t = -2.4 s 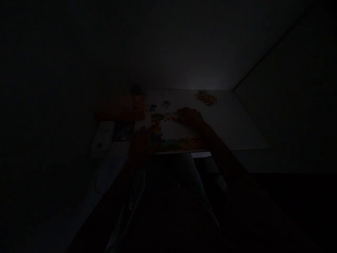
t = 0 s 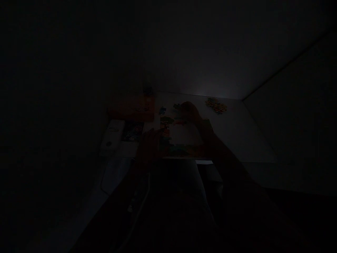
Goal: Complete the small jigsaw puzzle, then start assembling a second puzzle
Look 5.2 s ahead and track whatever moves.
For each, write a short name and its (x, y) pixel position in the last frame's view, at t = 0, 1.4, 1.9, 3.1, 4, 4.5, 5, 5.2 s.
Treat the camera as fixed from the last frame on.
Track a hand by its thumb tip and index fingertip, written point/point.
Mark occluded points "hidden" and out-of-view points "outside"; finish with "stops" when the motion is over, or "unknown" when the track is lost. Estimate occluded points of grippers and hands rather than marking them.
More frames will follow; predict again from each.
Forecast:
green edge piece: (177, 107) (205, 122) (202, 122) (197, 121) stops
blue edge piece: (163, 110) (163, 110) (163, 110) (163, 110) (167, 110) (169, 110) (171, 111) (173, 110)
right hand: (177, 107)/(180, 107) (207, 126)/(203, 123) (202, 124)/(200, 119) (199, 122)/(197, 117) (201, 120)/(200, 117) stops

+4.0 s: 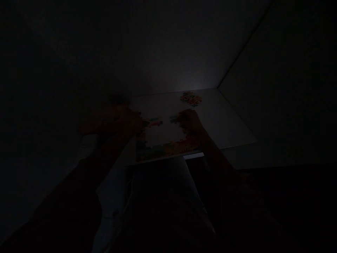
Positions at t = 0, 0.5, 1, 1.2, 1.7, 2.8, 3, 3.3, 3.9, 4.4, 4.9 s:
blue edge piece: (144, 114) (148, 114) (149, 114) (150, 113) (166, 119) (168, 120) (168, 120) (169, 119) (168, 120) (162, 118) (162, 118)

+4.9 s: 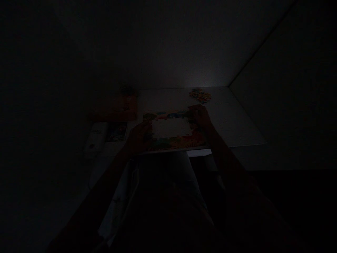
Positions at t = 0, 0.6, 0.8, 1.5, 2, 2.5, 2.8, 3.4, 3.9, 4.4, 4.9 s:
partly assembled jigsaw puzzle: (172, 131) (171, 129) (171, 129) (168, 123) stops
yellow puzzle piece: hidden hidden hidden hidden hidden (202, 95) (202, 96) (205, 92) (212, 74) (236, 63) (242, 67)
right hand: (190, 108)/(187, 109) (193, 130)/(190, 125) (191, 139)/(190, 129) (188, 133)/(186, 123) (197, 113)/(198, 106) (199, 98)/(206, 92) (198, 98)/(205, 93) (200, 94)/(215, 79) (195, 94)/(226, 46) (198, 104)/(274, 30) (200, 110)/(279, 29)

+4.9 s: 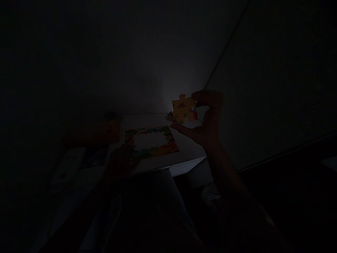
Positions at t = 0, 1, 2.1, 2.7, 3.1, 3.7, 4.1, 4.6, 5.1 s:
yellow puzzle piece: (184, 108) (170, 138) (164, 140) (164, 141) (163, 141) (155, 140) (157, 139) (171, 134) (181, 136)
right hand: (170, 129)/(192, 97) (168, 146)/(172, 136) (166, 153)/(168, 141) (167, 142)/(168, 140) (167, 143)/(168, 141) (160, 144)/(160, 141) (160, 144)/(163, 140) (175, 137)/(176, 136) (185, 138)/(186, 138)

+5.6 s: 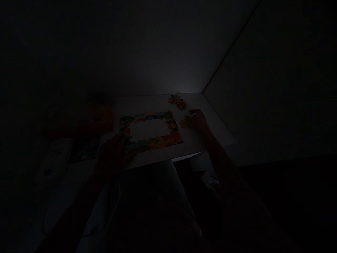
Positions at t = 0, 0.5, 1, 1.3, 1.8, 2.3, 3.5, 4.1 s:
red-orange puzzle piece: (182, 105) (181, 104) (182, 108) (170, 126) (160, 136) (163, 134) stops
right hand: (185, 115)/(189, 112) (179, 107)/(186, 104) (180, 114)/(187, 104) (168, 131)/(173, 119) (160, 147)/(161, 134) (159, 147)/(163, 133) (160, 147)/(163, 133) (168, 137)/(172, 125)

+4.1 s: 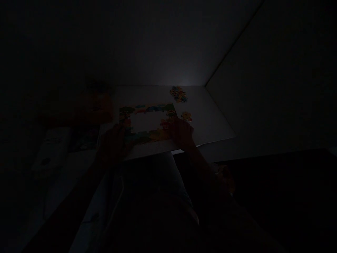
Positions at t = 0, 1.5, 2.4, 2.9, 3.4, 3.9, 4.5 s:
orange puzzle piece with dark spot: hidden (167, 117) (173, 121) (173, 123) (167, 123) (149, 127) (148, 126)
right hand: (169, 129)/(173, 117) (169, 117)/(172, 115) (173, 132)/(175, 124) (174, 136)/(174, 126) (171, 138)/(170, 129) (149, 145)/(147, 129) (148, 145)/(145, 131)

